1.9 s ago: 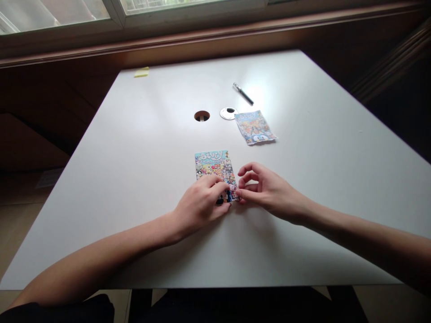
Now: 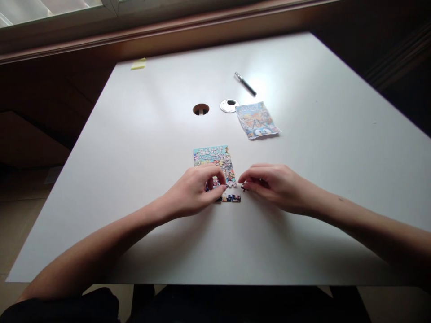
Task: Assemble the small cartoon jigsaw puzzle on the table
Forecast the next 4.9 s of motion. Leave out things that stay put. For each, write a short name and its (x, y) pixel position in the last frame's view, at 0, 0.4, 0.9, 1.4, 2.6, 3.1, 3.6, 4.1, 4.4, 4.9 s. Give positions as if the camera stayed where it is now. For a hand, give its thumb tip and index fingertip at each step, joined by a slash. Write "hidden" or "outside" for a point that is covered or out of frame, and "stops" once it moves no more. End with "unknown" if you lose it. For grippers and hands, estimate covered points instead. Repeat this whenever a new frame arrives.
left hand: (221, 188)/(223, 190) (217, 190)/(215, 194) (221, 196)/(223, 194) (217, 194)/(224, 195) (219, 200)/(223, 203) (216, 200)/(222, 203) (217, 201)/(223, 203) (218, 201)/(221, 202) (218, 201)/(221, 203) (173, 176)/(178, 175)
right hand: (246, 184)/(240, 185) (235, 200)/(230, 196) (233, 197)/(230, 196) (233, 197)/(230, 197) (241, 199)/(239, 197) (240, 200)/(238, 198) (241, 202)/(236, 204) (243, 191)/(237, 192) (241, 189)/(235, 188) (248, 193)/(245, 191)

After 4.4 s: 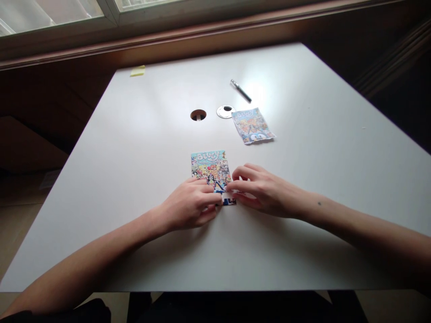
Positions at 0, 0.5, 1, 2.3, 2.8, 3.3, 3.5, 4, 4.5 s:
pink and purple jigsaw piece: hidden (239, 193) (240, 192) (230, 189) hidden hidden hidden hidden hidden
left hand: (215, 206)/(218, 207) (171, 181)/(176, 180) (175, 188)/(181, 185) (224, 219)/(235, 202) (200, 204)/(203, 193) (205, 205)/(205, 200) (197, 210)/(197, 198) (193, 202)/(190, 198) (182, 193)/(179, 181)
right hand: (237, 194)/(231, 192) (245, 197)/(242, 195) (247, 194)/(245, 194) (234, 189)/(237, 189) (229, 192)/(226, 199) (214, 200)/(212, 199) (216, 198)/(213, 199) (218, 196)/(217, 196) (219, 195)/(219, 198)

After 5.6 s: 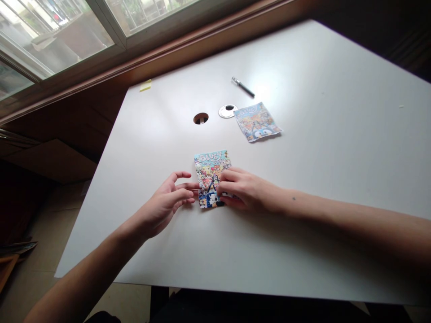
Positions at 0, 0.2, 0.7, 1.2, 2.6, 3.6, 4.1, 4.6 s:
left hand: (194, 195)/(190, 176) (194, 193)/(190, 177) (198, 198)/(194, 179) (211, 199)/(197, 179) (212, 195)/(196, 181) (212, 195)/(197, 182) (205, 203)/(208, 197) (209, 204)/(212, 196)

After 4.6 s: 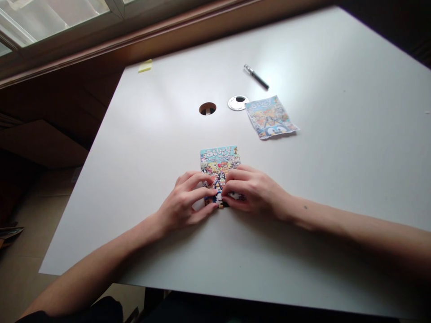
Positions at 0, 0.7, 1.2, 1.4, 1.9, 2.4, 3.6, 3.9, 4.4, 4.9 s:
left hand: (213, 204)/(218, 196) (208, 196)/(218, 194) (209, 195)/(217, 195) (209, 195)/(218, 195) (209, 196)/(217, 196) (209, 195)/(217, 195) (206, 198)/(217, 194) (204, 200)/(219, 194) (202, 186)/(209, 173) (206, 172)/(209, 169)

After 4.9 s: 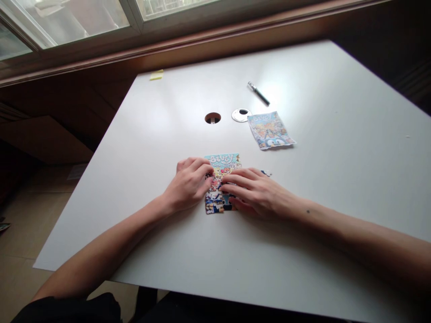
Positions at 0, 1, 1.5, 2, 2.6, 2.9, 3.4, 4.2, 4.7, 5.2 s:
left hand: (210, 176)/(213, 174) (206, 197)/(206, 195) (205, 197)/(208, 197) (204, 192)/(206, 193) (204, 201)/(214, 197) (207, 207)/(219, 197) (201, 201)/(212, 192) (205, 202)/(206, 200) (209, 211)/(211, 203) (209, 209)/(207, 203)

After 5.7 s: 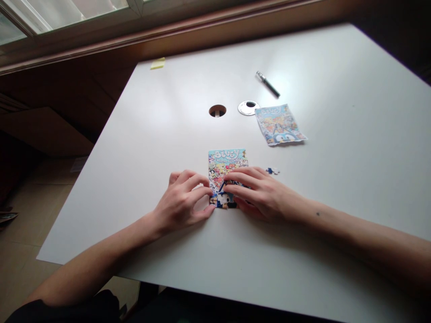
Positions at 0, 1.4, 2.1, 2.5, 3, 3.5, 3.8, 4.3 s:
cream and white jigsaw piece: hidden hidden hidden hidden (188, 182) (229, 201) (244, 198) (253, 185)
left hand: (213, 202)/(212, 196) (213, 210)/(224, 204) (217, 216)/(222, 206) (200, 194)/(203, 192) (185, 185)/(190, 183) (225, 209)/(230, 206) (242, 206)/(249, 201) (251, 192)/(259, 184)
right hand: (238, 196)/(224, 193) (238, 197)/(225, 193) (238, 197)/(225, 193) (239, 197)/(226, 192) (260, 167)/(254, 165) (239, 202)/(235, 196) (245, 196)/(244, 188) (256, 188)/(261, 174)

